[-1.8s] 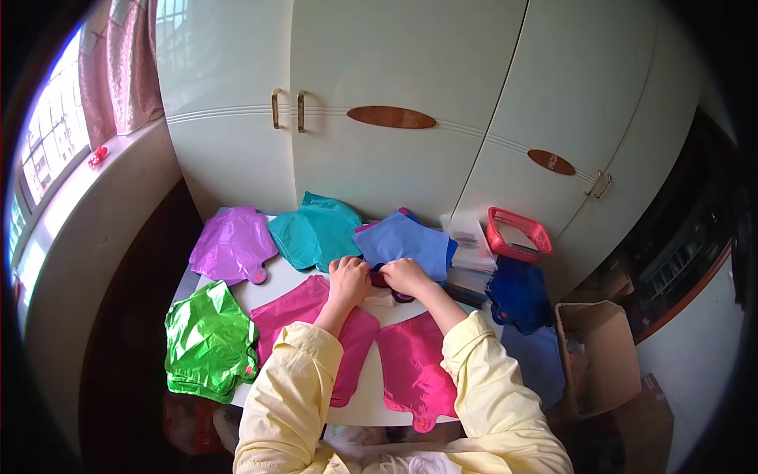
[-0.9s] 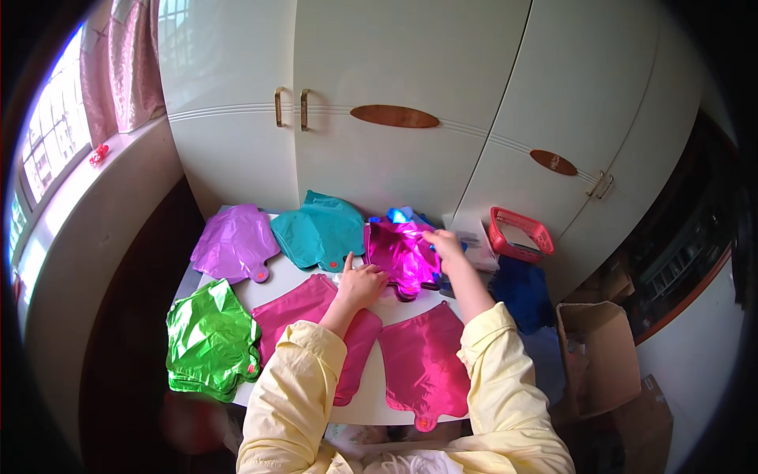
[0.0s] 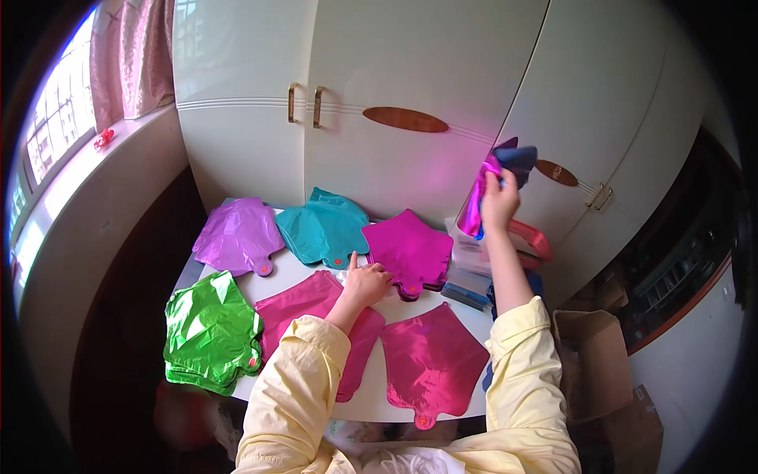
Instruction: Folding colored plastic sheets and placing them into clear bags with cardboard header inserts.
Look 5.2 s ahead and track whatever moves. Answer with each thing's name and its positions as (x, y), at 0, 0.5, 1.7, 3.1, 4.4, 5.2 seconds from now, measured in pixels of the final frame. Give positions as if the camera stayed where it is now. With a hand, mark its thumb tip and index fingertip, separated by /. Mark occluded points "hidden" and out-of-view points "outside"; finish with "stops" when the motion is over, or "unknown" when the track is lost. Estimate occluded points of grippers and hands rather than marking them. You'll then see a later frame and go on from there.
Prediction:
stack of colored foil sheets with a light blue top sheet: (495, 184) (339, 218) (341, 217) (245, 236) (254, 234) (258, 229)
left hand: (390, 282)/(388, 277) (299, 240)/(308, 238) (325, 259)/(324, 250) (342, 264)/(324, 250) (222, 278)/(227, 271) (242, 272)/(237, 259)
right hand: (491, 171)/(495, 168) (328, 245)/(327, 243) (332, 226)/(336, 227) (247, 270)/(248, 269) (245, 264)/(245, 257) (247, 252)/(252, 246)

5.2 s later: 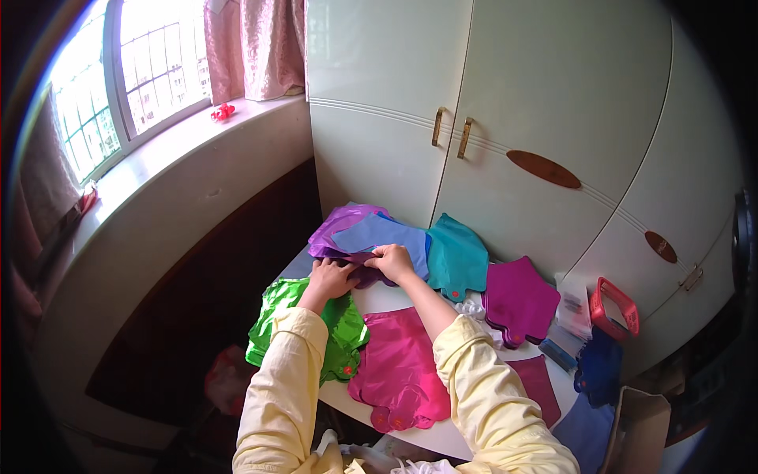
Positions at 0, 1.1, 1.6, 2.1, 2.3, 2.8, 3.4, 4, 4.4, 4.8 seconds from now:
stack of colored foil sheets with a light blue top sheet: (381, 242) (441, 170) (319, 315) (317, 318) (316, 319) (314, 319) (317, 313) (422, 247) (395, 402) (382, 410)
left hand: (355, 279)/(352, 265) (364, 279)/(358, 268) (288, 324)/(294, 305) (278, 334)/(279, 317) (274, 349)/(273, 329) (292, 380)/(291, 371) (302, 361)/(287, 339) (313, 363)/(294, 336) (355, 424)/(371, 422) (349, 441)/(353, 424)
right hand: (366, 261)/(371, 257) (447, 173)/(447, 169) (327, 367)/(334, 365) (324, 380)/(328, 371) (318, 379)/(324, 373) (317, 366)/(315, 362) (318, 348)/(316, 344) (445, 252)/(450, 247) (376, 461)/(373, 452) (440, 439)/(468, 409)

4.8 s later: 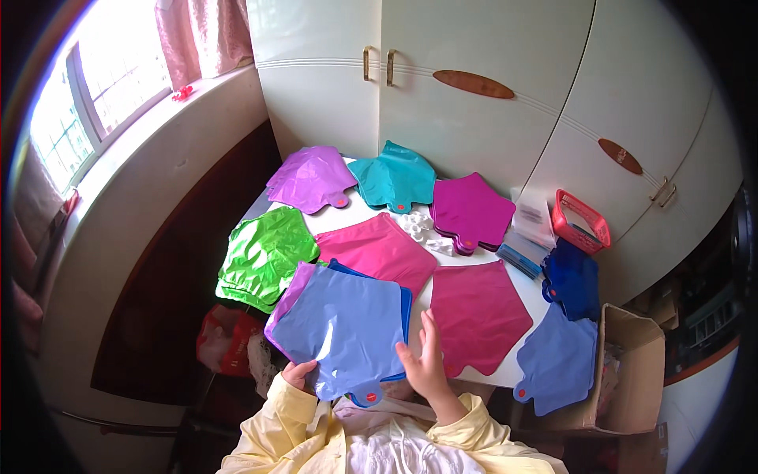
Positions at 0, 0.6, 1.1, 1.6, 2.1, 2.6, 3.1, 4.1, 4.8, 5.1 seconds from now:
stack of colored foil sheets with a light blue top sheet: (343, 329) (338, 326) (406, 322) (413, 349) (475, 317) (468, 313) (453, 324) (454, 339) (450, 348) (444, 346)
left hand: (314, 364)/(319, 348) (314, 356)/(317, 343) (359, 354)/(373, 335) (368, 359)/(381, 344) (433, 312)/(441, 308) (440, 304)/(445, 295) (406, 384)/(413, 377) (441, 378)/(447, 394) (424, 392)/(427, 398) (425, 389)/(431, 407)
right hand: (395, 346)/(422, 313) (364, 337)/(388, 299) (478, 349)/(509, 315) (475, 356)/(481, 343) (529, 311)/(538, 307) (498, 298)/(515, 286) (489, 306)/(503, 294) (477, 326)/(491, 308) (493, 308)/(493, 271) (469, 297)/(466, 282)

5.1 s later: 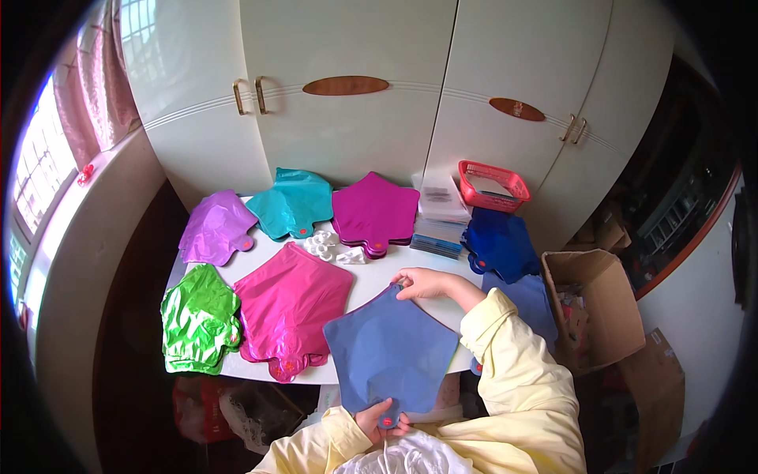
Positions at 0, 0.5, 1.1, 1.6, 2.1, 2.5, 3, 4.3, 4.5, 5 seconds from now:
stack of colored foil sheets with a light blue top sheet: (391, 352) (394, 352) (394, 352) (394, 348) (398, 346) (400, 344) (405, 335) stops
left hand: (389, 398)/(403, 412) (389, 397)/(407, 408) (398, 395)/(411, 404) (403, 395)/(417, 403) (402, 390)/(414, 398) (403, 386)/(412, 394) (408, 379)/(414, 387) (373, 340)/(375, 339) (375, 336)/(360, 336) (368, 342)/(353, 344)
right hand: (398, 297)/(392, 283) (390, 283)/(397, 286) (390, 290)/(392, 291) (386, 280)/(399, 283) (394, 277)/(402, 284) (398, 278)/(408, 280) (409, 270)/(415, 267) (398, 337)/(395, 306) stops

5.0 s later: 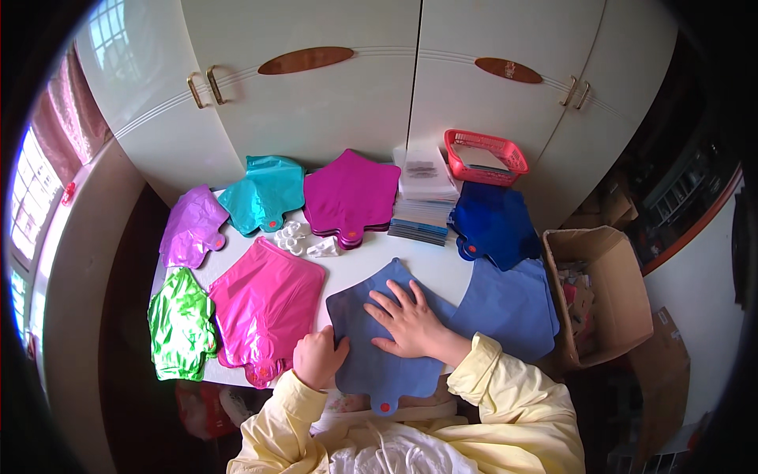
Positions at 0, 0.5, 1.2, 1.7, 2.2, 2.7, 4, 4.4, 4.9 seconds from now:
stack of colored foil sheets with a light blue top sheet: (388, 333) (402, 333) (405, 333) (405, 335) (404, 335) (404, 334) (393, 317) stops
left hand: (347, 342)/(331, 343) (378, 337)/(374, 333) (385, 344)/(384, 335) (367, 334)/(376, 313) (376, 350)/(383, 314) unknown
right hand: (376, 339)/(370, 305) (382, 339)/(373, 311) (390, 309)/(396, 302) (393, 310)/(398, 306) unknown

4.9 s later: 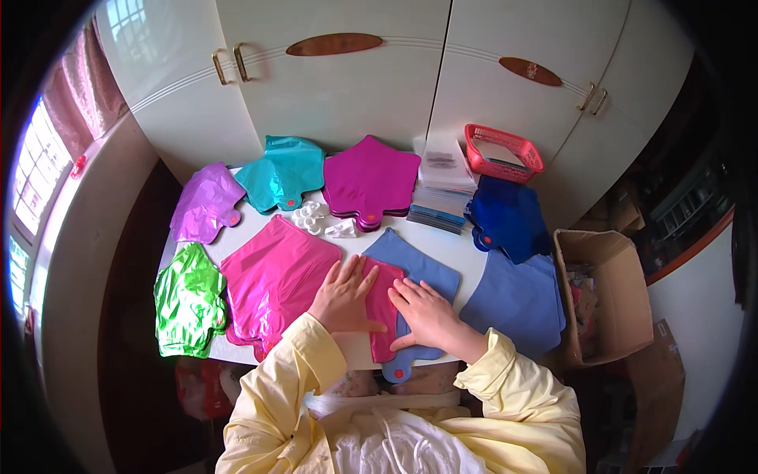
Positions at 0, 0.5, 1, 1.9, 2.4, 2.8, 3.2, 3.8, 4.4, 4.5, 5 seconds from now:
stack of colored foil sheets with a light blue top sheet: (406, 302) (407, 302) (406, 302) (406, 302) (408, 302) (406, 297) (393, 300) (390, 293) stops
left hand: (384, 328)/(373, 265) (381, 344)/(371, 274) (380, 353)/(370, 279) (389, 337)/(404, 281) (395, 336)/(403, 281) unknown

